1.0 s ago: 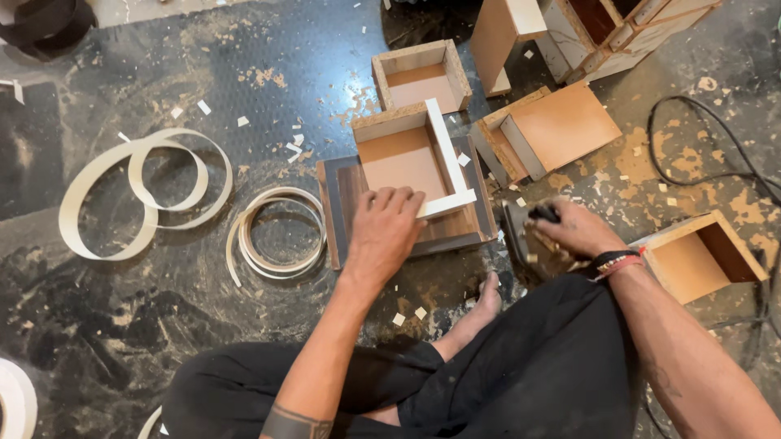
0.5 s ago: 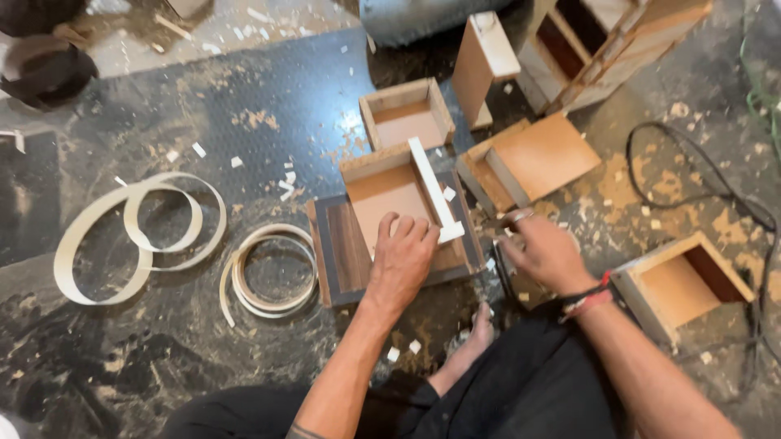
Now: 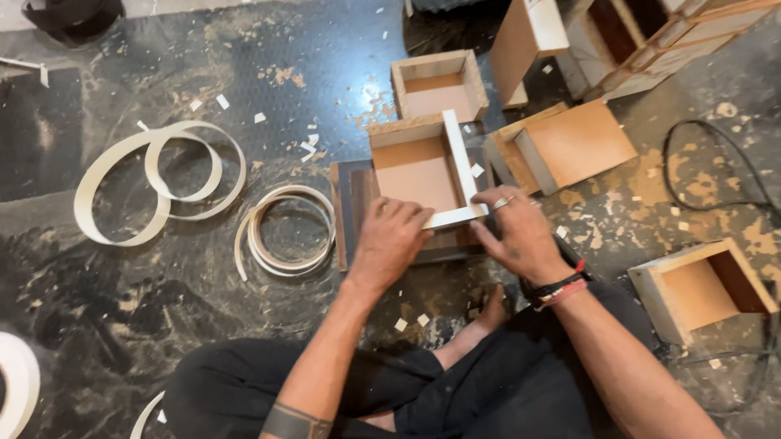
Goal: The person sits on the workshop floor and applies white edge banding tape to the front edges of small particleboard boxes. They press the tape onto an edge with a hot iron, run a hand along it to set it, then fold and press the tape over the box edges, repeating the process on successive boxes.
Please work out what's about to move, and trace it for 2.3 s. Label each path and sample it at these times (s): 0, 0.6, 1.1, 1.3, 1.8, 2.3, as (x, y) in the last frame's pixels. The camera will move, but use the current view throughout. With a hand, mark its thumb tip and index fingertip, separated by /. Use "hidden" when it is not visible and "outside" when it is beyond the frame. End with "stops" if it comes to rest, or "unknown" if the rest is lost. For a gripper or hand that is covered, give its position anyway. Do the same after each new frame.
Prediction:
left hand: (429, 235)/(429, 213) (406, 247)/(395, 229) (417, 246)/(412, 229) (403, 236)/(397, 213) (421, 243)/(416, 227) (420, 243)/(414, 227)
right hand: (474, 224)/(476, 199) (362, 206)/(371, 177) (421, 206)/(421, 155) (354, 233)/(349, 182) (495, 174)/(498, 140) (506, 212)/(501, 218)

